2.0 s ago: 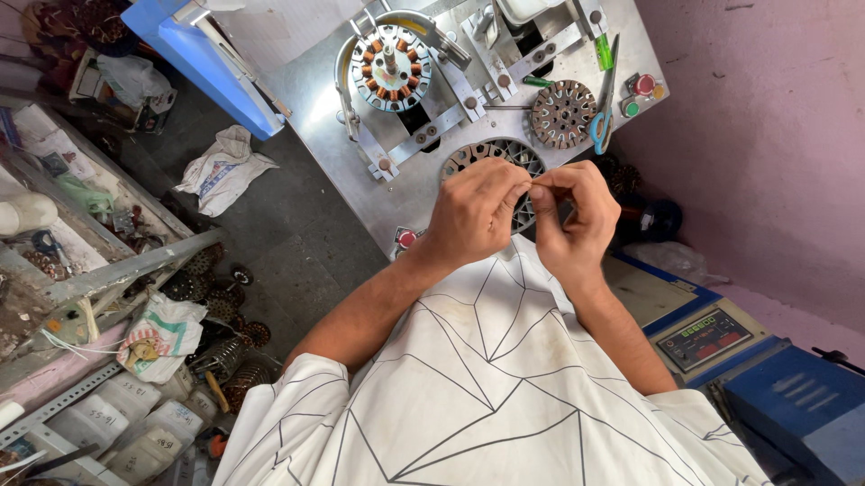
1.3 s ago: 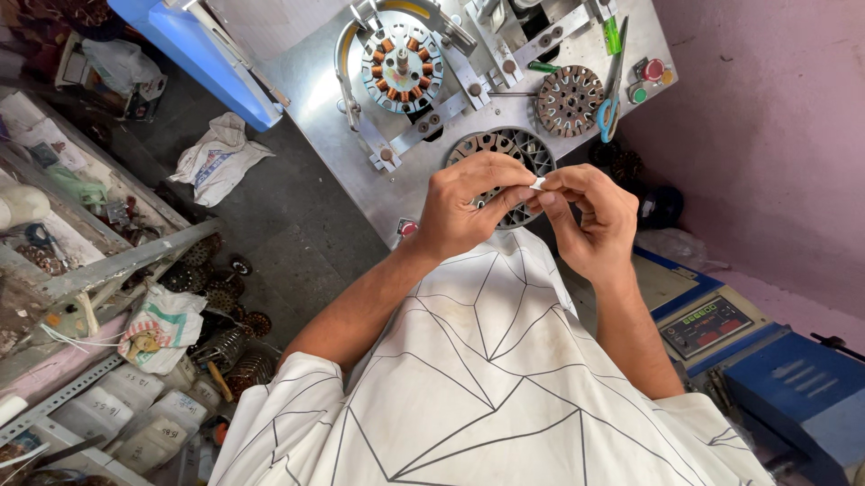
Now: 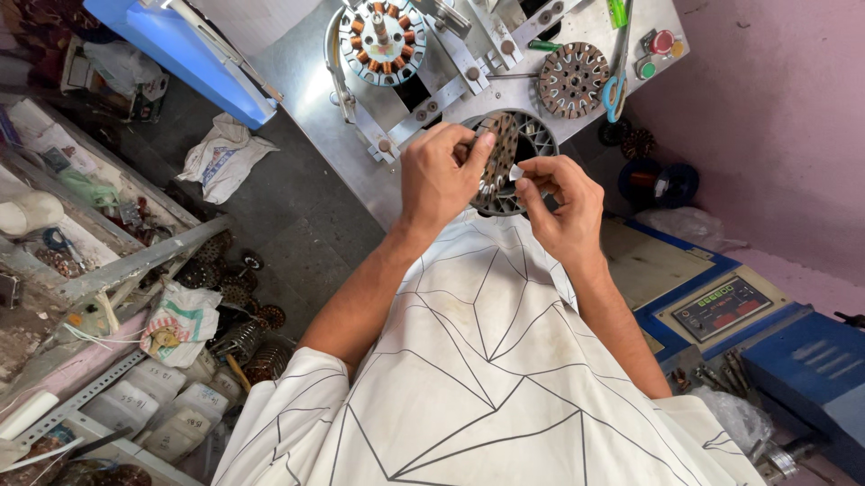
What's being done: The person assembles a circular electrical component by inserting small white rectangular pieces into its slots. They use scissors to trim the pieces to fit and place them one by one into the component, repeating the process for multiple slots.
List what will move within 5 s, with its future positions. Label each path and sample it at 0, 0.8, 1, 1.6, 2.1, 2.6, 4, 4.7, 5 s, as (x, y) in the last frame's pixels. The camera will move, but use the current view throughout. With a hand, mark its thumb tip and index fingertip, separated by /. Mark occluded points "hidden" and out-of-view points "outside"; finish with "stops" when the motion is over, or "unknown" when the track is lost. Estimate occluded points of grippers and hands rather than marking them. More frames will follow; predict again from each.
slotted round metal stator core: (495, 157) (517, 148) (522, 153) (522, 157) (525, 158) (523, 150) (492, 148) (538, 158) (538, 158)
left hand: (490, 135)/(474, 144) (512, 159)/(507, 153) (515, 163)/(512, 153) (504, 168)/(509, 157) (505, 166)/(512, 155) (503, 158)/(506, 151) (479, 150)/(468, 121) (528, 177)/(535, 161) (525, 168)/(534, 162)
right hand: (522, 178)/(525, 167) (526, 163)/(529, 158) (526, 170)/(535, 157) (528, 173)/(529, 168) (533, 175)/(535, 169) (527, 161)/(528, 159) unknown

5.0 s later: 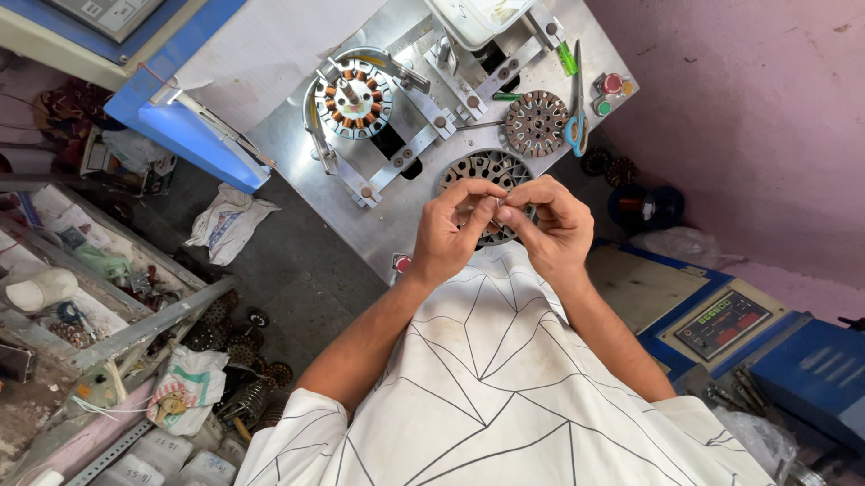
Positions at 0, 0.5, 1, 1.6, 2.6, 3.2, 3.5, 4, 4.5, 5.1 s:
slotted round metal stator core: (487, 196) (487, 196) (487, 196) (487, 196) (467, 195) (483, 195) (485, 194) stops
small white insulation piece: (499, 204) (506, 215) (483, 216) (489, 211) (487, 196) (491, 187) (491, 191) (498, 190) (512, 185) (510, 192)
left hand: (492, 201)/(500, 194) (499, 214)/(497, 208) (477, 212)/(477, 204) (484, 214)/(480, 211) (443, 170)/(430, 165) (476, 186)/(472, 179) (479, 187)/(475, 181) (484, 187)/(479, 177) (508, 191)/(503, 187) (505, 195)/(501, 192)
right hand: (501, 213)/(510, 203) (512, 216)/(514, 206) (494, 228)/(495, 213) (496, 218)/(498, 212) (492, 204)/(493, 189) (497, 194)/(498, 184) (500, 196)/(497, 187) (509, 193)/(510, 187) (520, 193)/(519, 188) (515, 195)/(518, 192)

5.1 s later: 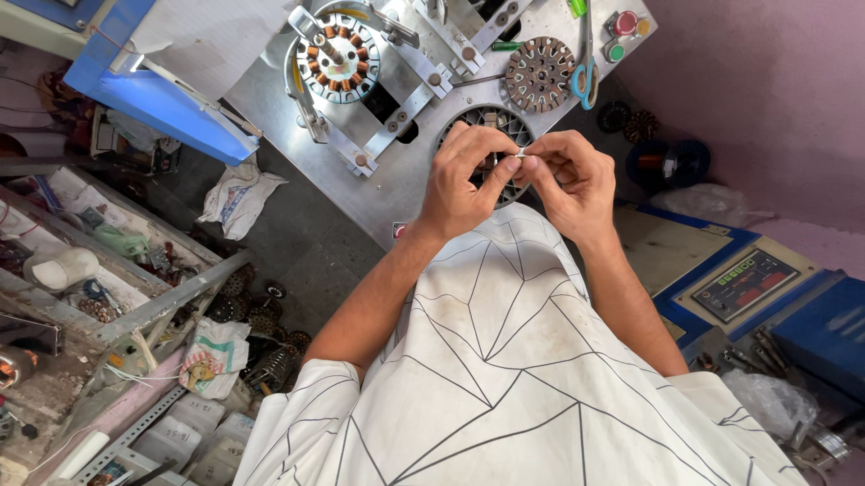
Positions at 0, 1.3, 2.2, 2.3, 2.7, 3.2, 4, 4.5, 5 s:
slotted round metal stator core: (485, 153) (496, 156) (502, 155) (501, 155) (498, 155) (496, 155) (503, 159) (489, 162) (479, 160)
left hand: (514, 158)/(509, 155) (491, 162)/(488, 148) (486, 157)/(493, 146) (487, 157)/(493, 146) (487, 152)/(486, 148) (484, 150)/(484, 151) (489, 160)/(490, 154) (483, 148)/(464, 149) (456, 148)/(438, 137)
right hand: (526, 157)/(530, 154) (514, 157)/(512, 148) (513, 156)/(516, 147) (512, 157)/(515, 147) (512, 153)/(512, 148) (511, 147)/(510, 151) (515, 158)/(516, 156) unknown

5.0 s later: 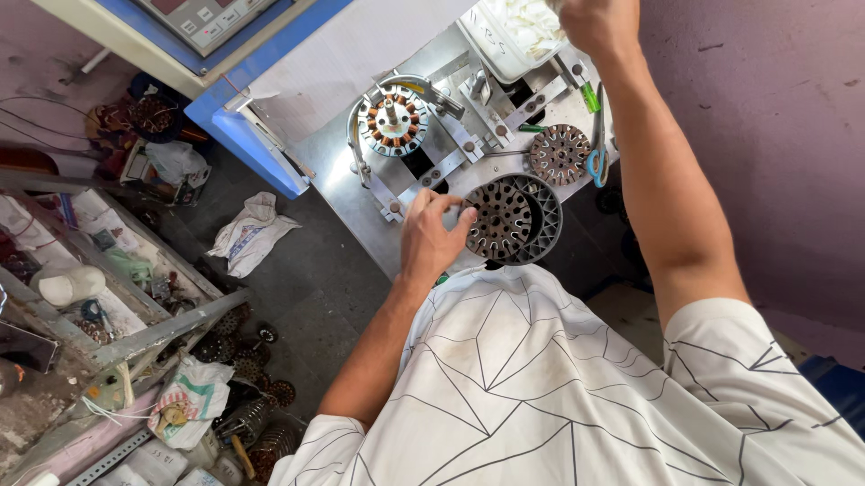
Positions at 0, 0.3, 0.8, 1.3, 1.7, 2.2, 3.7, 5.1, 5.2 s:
left hand: (476, 207)/(461, 195) (491, 200)/(486, 178) (514, 238)/(514, 229) (510, 240)/(502, 225) (511, 239)/(509, 234) (514, 246)/(511, 239) (513, 230)/(514, 211) (512, 238)/(510, 234) (514, 242)/(512, 236)
right hand: outside/(559, 6) (527, 171)/(534, 162) (531, 232)/(531, 229) (521, 240)/(516, 230) (523, 243)/(526, 235) (521, 243)/(527, 236) (525, 223)/(529, 221) (525, 242)/(529, 236) (525, 243)/(530, 237)

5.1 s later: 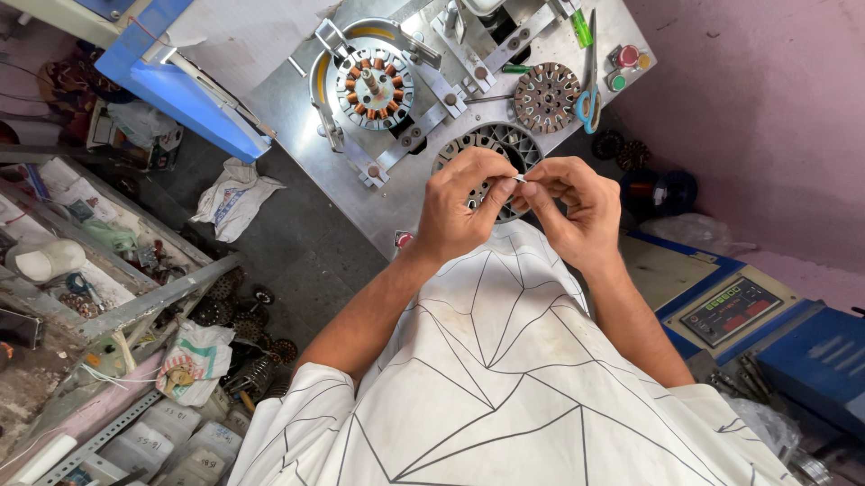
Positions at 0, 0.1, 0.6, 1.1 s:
small white insulation piece: (520, 178) (521, 176) (509, 189) (498, 171)
left hand: (511, 180)/(508, 175) (513, 183)/(510, 177) (501, 194)/(500, 191) (461, 151)/(455, 155)
right hand: (525, 184)/(530, 177) (526, 185)/(531, 178) (513, 192)/(517, 179) (505, 178)/(505, 164)

